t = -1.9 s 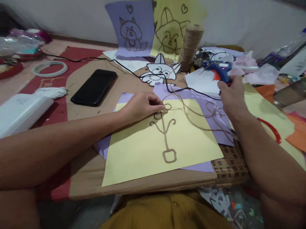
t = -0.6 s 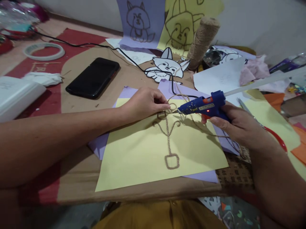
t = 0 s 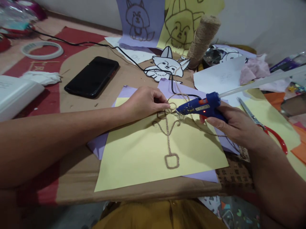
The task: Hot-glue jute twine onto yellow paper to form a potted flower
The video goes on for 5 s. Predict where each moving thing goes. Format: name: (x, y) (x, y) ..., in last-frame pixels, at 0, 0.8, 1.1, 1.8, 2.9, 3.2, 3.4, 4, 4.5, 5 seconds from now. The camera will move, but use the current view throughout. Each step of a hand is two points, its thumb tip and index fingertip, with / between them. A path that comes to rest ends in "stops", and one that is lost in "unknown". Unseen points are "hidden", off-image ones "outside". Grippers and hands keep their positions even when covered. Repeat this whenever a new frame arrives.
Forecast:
right hand: (206, 121)/(199, 111) (205, 122)/(197, 110) (203, 121)/(200, 116) (202, 122)/(199, 115) (202, 121)/(199, 113) (199, 121)/(196, 112) (200, 122)/(196, 112) (203, 122)/(198, 111) stops

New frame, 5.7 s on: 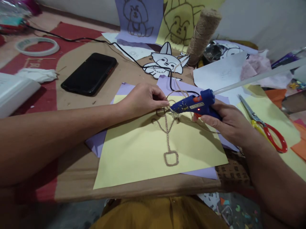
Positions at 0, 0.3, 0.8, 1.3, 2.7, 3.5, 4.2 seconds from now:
blue hot glue gun: (198, 104) (197, 104) (204, 100) (231, 74) (208, 85) stops
jute twine strand: (176, 97) (176, 97) (176, 97) (190, 103) (176, 97) (175, 95) (174, 94)
left hand: (171, 105)/(166, 106) (170, 105)/(166, 106) (170, 104)/(166, 105) (170, 105)/(166, 105) (168, 113)/(168, 113) (168, 109)/(166, 109) (168, 107)/(166, 106)
right hand: (199, 117)/(195, 112) (198, 117)/(197, 113) (206, 115)/(201, 101) (228, 84)/(230, 85) (181, 112)/(171, 113) (179, 112)/(168, 113) (181, 114)/(167, 113)

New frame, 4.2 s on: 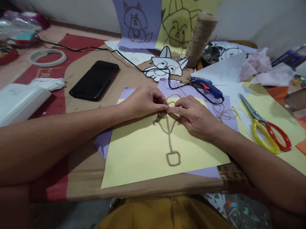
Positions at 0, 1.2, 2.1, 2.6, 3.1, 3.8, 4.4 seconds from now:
jute twine strand: (174, 96) (174, 97) (175, 96) (175, 96) (175, 95) (190, 104) (186, 100)
left hand: (169, 109)/(166, 108) (169, 109)/(167, 108) (169, 109)/(167, 109) (169, 110)/(167, 109) (169, 109)/(167, 109) (172, 108)/(168, 108) (164, 91)/(161, 93)
right hand: (181, 116)/(168, 114) (178, 115)/(171, 117) (179, 115)/(169, 115) (185, 116)/(173, 111) (185, 118)/(172, 114) (208, 93)/(210, 97) (198, 99)/(203, 103)

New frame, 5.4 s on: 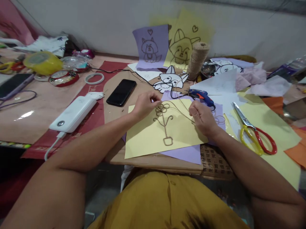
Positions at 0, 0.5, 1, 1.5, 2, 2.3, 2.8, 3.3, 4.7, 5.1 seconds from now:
jute twine strand: (177, 107) (176, 107) (174, 105) (168, 102) (167, 102) (167, 102) (172, 105) (172, 105) (185, 116) (186, 115)
left hand: (160, 102)/(159, 103) (161, 96)/(160, 99) (156, 93)/(154, 99) (156, 95)/(156, 99) (157, 96)/(156, 99) (158, 96)/(157, 100) (162, 100)/(160, 100) (163, 106)/(163, 99) (159, 113)/(160, 113) (159, 113)/(160, 111)
right hand: (190, 108)/(193, 115) (187, 111)/(197, 120) (181, 117)/(181, 115) (171, 116)/(164, 112) (171, 115)/(164, 111) (172, 115)/(164, 109) (178, 104)/(176, 99) (178, 105)/(177, 107) (221, 92)/(219, 93) (231, 98)/(230, 99)

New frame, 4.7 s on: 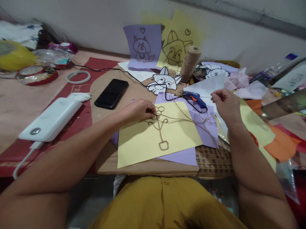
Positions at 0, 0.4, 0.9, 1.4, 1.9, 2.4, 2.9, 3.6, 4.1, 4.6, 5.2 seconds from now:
red and yellow scissors: (224, 130) (224, 130) (236, 127) (250, 130) (187, 130) (181, 127) (181, 128) (185, 130) (231, 123) stops
jute twine strand: (180, 118) (181, 118) (181, 117) (179, 116) (175, 113) (173, 112) (174, 111) (174, 111) (179, 112) (173, 105) (169, 100)
left hand: (154, 116)/(155, 116) (154, 116)/(155, 114) (153, 115)/(155, 114) (157, 113)/(156, 112) (161, 111)/(158, 110) (160, 111)/(159, 110) (160, 111)/(159, 110) (159, 109)/(156, 108) (162, 101)/(158, 101) stops
right hand: (213, 96)/(211, 96) (222, 101)/(220, 102) (236, 134)/(237, 129) (244, 143)/(248, 123) (196, 137)/(191, 125) (190, 134)/(186, 125) (190, 135)/(184, 123) (195, 137)/(188, 125) (232, 126)/(234, 121) (174, 122)/(168, 118) (166, 119)/(162, 119)

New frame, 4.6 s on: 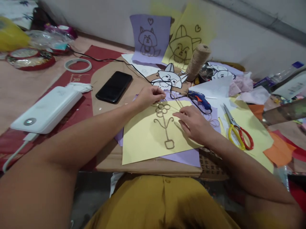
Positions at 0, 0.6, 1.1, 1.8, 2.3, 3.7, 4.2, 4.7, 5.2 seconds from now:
blue hot glue gun: (200, 99) (200, 99) (200, 99) (197, 97) (226, 79) (184, 109) stops
jute twine strand: (178, 104) (174, 98) (174, 98) (182, 108) (181, 108) (175, 99) stops
right hand: (179, 121)/(173, 117) (170, 118)/(165, 117) (171, 117)/(164, 115) (197, 100)/(202, 97) (216, 93)/(221, 91) (185, 119)/(185, 114) (184, 119)/(184, 115) (185, 119)/(184, 115) (186, 118)/(185, 112)

